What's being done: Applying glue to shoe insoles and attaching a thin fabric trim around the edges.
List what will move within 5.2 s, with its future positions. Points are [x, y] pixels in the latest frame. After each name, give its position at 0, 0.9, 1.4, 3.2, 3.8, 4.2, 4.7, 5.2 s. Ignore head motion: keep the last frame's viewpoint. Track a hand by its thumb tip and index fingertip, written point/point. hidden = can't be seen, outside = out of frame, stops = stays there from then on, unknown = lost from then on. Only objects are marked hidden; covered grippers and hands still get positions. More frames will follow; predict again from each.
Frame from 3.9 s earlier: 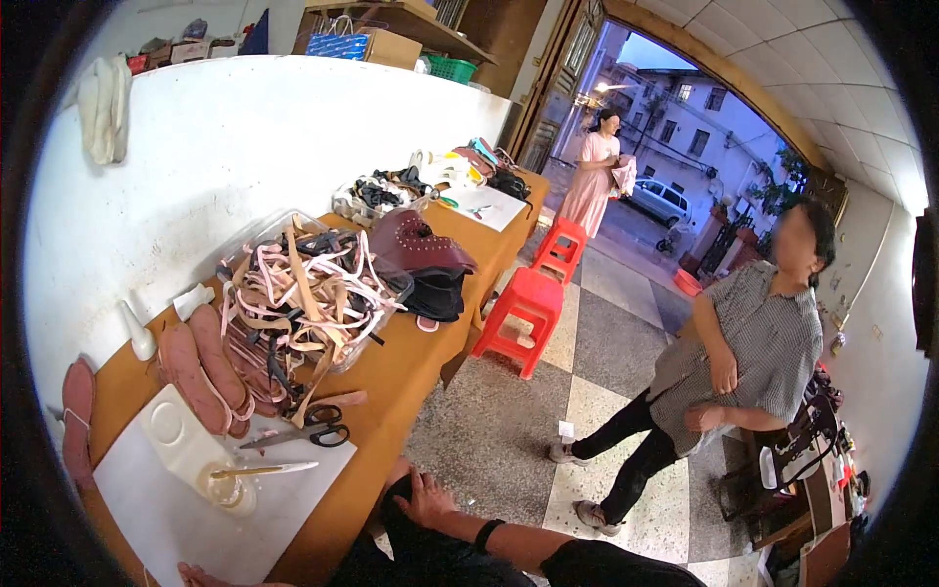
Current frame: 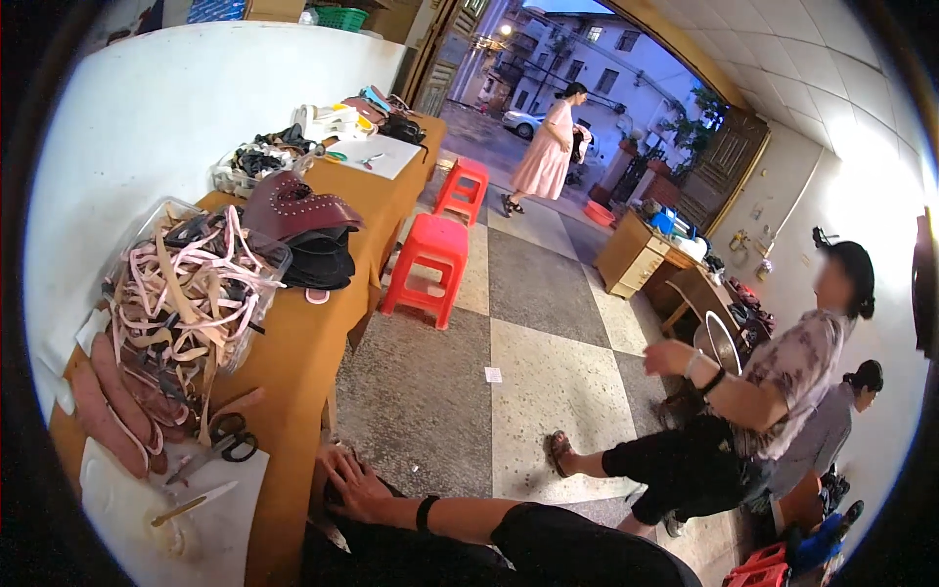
pink shoe insole: hidden outside outside [240, 580] [222, 579] [222, 567] stops
yellowish toothbrush for glue: [194, 502] [194, 502] [200, 501] [171, 509] [167, 464] [218, 550] [228, 558] [229, 546]
right hand: [334, 504]/[326, 462] [266, 486]/[248, 469] [238, 491]/[224, 482] [195, 471]/[185, 471] [223, 449]/[204, 442] [274, 531]/[259, 523] [287, 535]/[266, 534] [290, 529]/[269, 527]

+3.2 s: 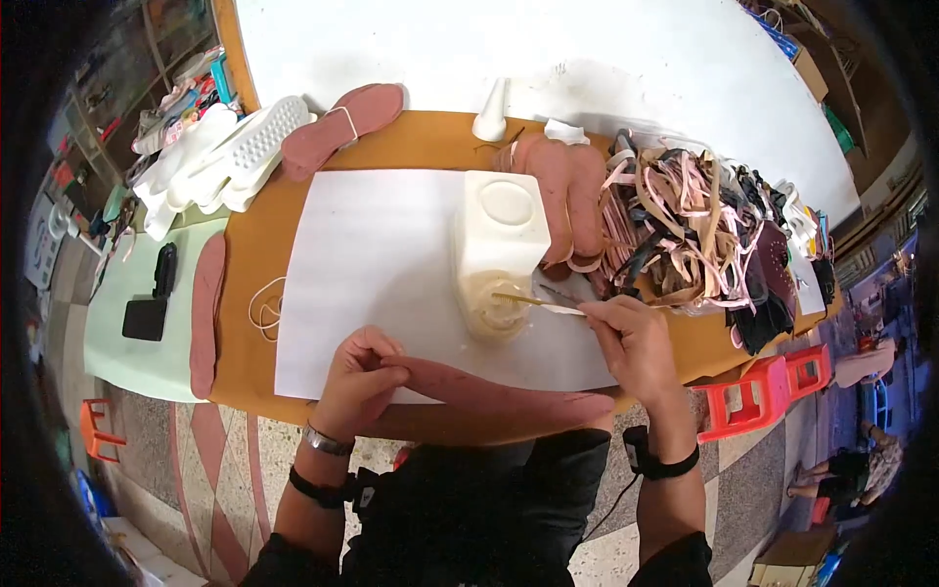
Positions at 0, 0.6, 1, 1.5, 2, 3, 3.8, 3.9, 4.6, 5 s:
pink shoe insole: [491, 396] [481, 376] [515, 381] [533, 385] [521, 383] [463, 403] [464, 411] [464, 409] [479, 394] [496, 387]
yellowish toothbrush for glue: [540, 304] [619, 298] [569, 384] [548, 391] [562, 388] [592, 349] [560, 316] [558, 319] [583, 346] [543, 383]
left hand: [402, 375]/[384, 359] [399, 372]/[382, 363] [443, 389]/[422, 386] [465, 393]/[443, 390] [448, 392]/[426, 389] [368, 388]/[345, 379] [374, 398]/[350, 388] [374, 398]/[350, 389] [397, 387]/[372, 382] [418, 388]/[394, 383]
right hand: [599, 320]/[591, 309] [658, 348]/[654, 327] [617, 430]/[614, 412] [598, 437]/[595, 420] [603, 436]/[603, 419] [642, 390]/[642, 372] [611, 344]/[606, 331] [611, 345]/[607, 332] [631, 394]/[631, 380] [595, 427]/[596, 412]

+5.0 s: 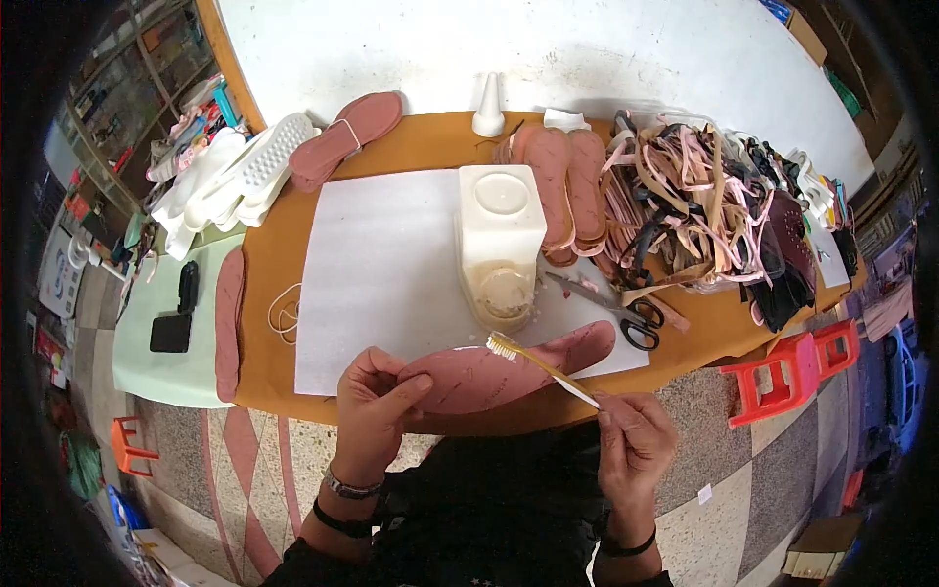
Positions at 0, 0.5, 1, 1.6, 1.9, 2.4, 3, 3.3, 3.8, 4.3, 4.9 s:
pink shoe insole: [502, 374] [496, 375] [492, 377] [506, 350] [514, 353] [512, 359] [503, 356] [500, 361] [343, 287] [397, 270] [401, 259]
yellowish toothbrush for glue: [546, 368] [603, 370] [618, 358] [579, 405] [570, 406] [655, 374] [633, 372] [639, 365] [574, 339] [553, 306] [555, 308]
left hand: [425, 378]/[403, 375] [411, 377]/[388, 373] [397, 375]/[375, 371] [409, 361]/[391, 358] [411, 363]/[398, 362] [409, 369]/[395, 367] [401, 369]/[382, 368] [397, 372]/[378, 369] [293, 358]/[303, 343] [353, 341]/[356, 323] [361, 331]/[366, 302]
right hand: [605, 412]/[604, 396] [650, 413]/[648, 399] [658, 406]/[660, 391] [632, 440]/[629, 429] [619, 438]/[619, 426] [678, 423]/[681, 411] [661, 418]/[664, 408] [671, 415]/[668, 404] [635, 380]/[632, 367] [600, 338]/[601, 327] [604, 331]/[606, 323]

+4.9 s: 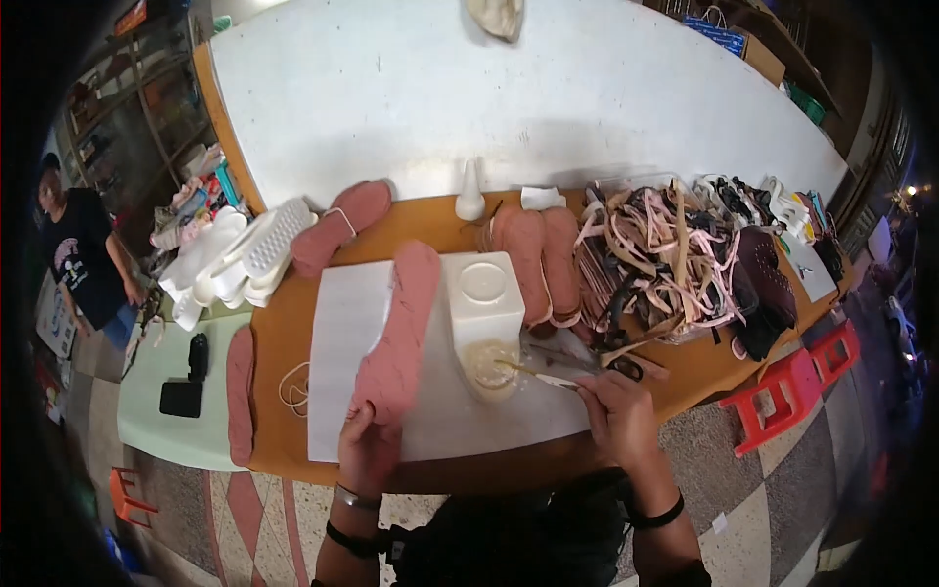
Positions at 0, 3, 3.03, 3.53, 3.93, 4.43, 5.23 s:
pink shoe insole: [399, 340] [462, 377] [464, 378] [483, 387] [488, 386] [480, 394] [489, 428]
yellowish toothbrush for glue: [538, 376] [589, 434] [576, 440] [525, 456] [532, 454] [554, 433] [585, 408]
left hand: [367, 405]/[370, 379] [405, 434]/[398, 428] [409, 434]/[400, 429] [422, 439]/[411, 438] [421, 444]/[408, 439] [410, 449]/[396, 443] [419, 464]/[398, 457]
right hand: [585, 391]/[585, 384] [630, 467]/[627, 454] [620, 472]/[618, 458] [579, 484]/[578, 469] [589, 483]/[586, 468] [604, 463]/[603, 450] [632, 445]/[630, 432]

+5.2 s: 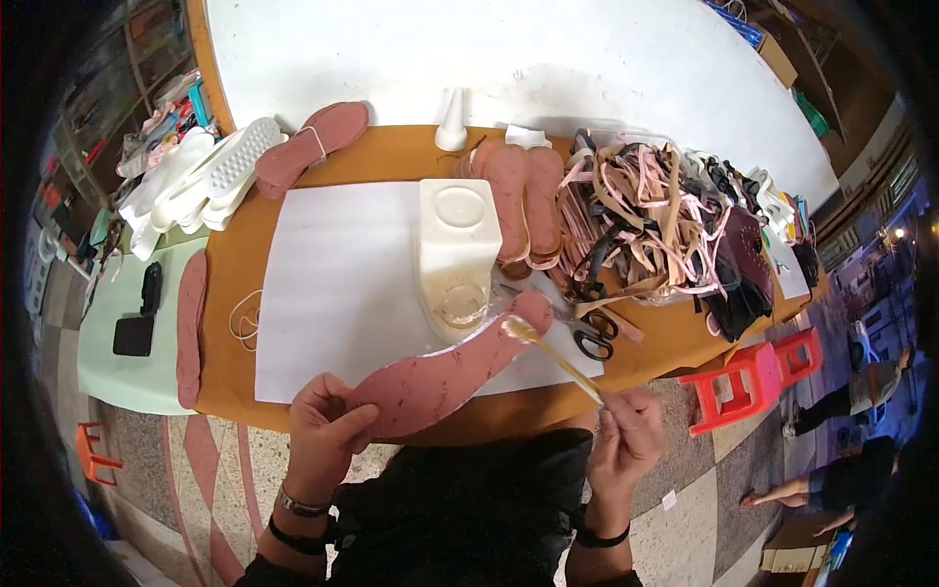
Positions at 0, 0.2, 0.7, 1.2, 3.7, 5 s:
pink shoe insole: [452, 373] [454, 379] [457, 379] [332, 287] hidden [408, 309]
yellowish toothbrush for glue: [559, 360] [553, 350] [590, 335] [517, 339] [501, 343] [479, 393]
left hand: [373, 409]/[350, 399] [376, 415]/[351, 405] [373, 414]/[349, 404] [282, 367]/[281, 362] unknown
right hand: [606, 406]/[606, 391] [599, 396]/[599, 383] [626, 386]/[626, 374] [566, 377]/[563, 364] [523, 380]/[521, 369] [532, 430]/[529, 411]

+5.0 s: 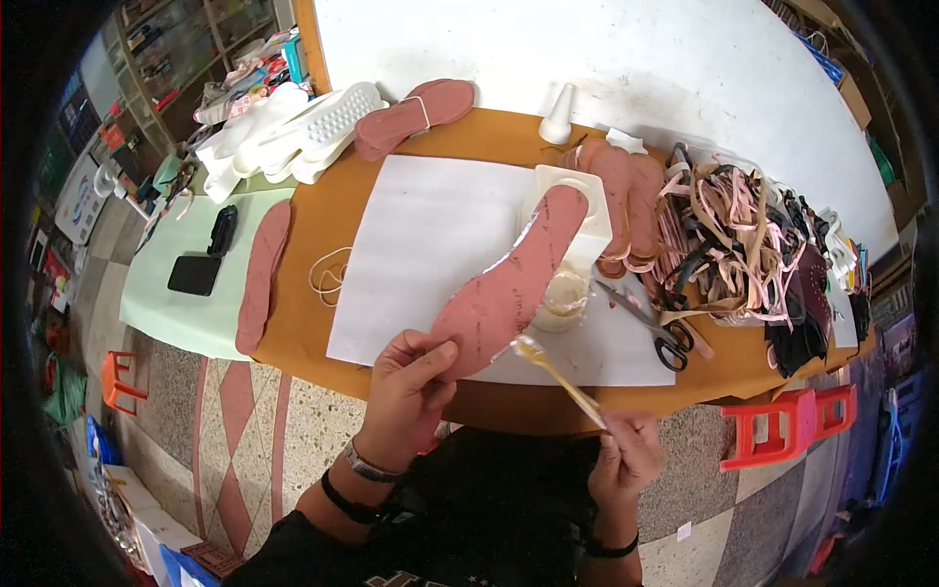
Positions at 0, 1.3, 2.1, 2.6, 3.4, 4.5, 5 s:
pink shoe insole: [514, 288] [528, 341] [519, 360] [504, 324] [517, 312] [401, 253] [437, 218]
yellowish toothbrush for glue: [563, 382] [649, 332] [627, 344] [589, 379] [533, 411] [630, 385] [641, 374]
left hand: [447, 347]/[434, 348] [438, 381]/[422, 371] [431, 394]/[409, 380] [423, 370]/[401, 363] [436, 367]/[415, 364] [376, 228]/[380, 202] [445, 249]/[400, 198]
right hand: [607, 426]/[608, 407] [670, 392]/[670, 372] [668, 397]/[668, 375] [639, 424]/[639, 408] [594, 448]/[588, 433] [659, 438]/[656, 423] [671, 427]/[669, 412]

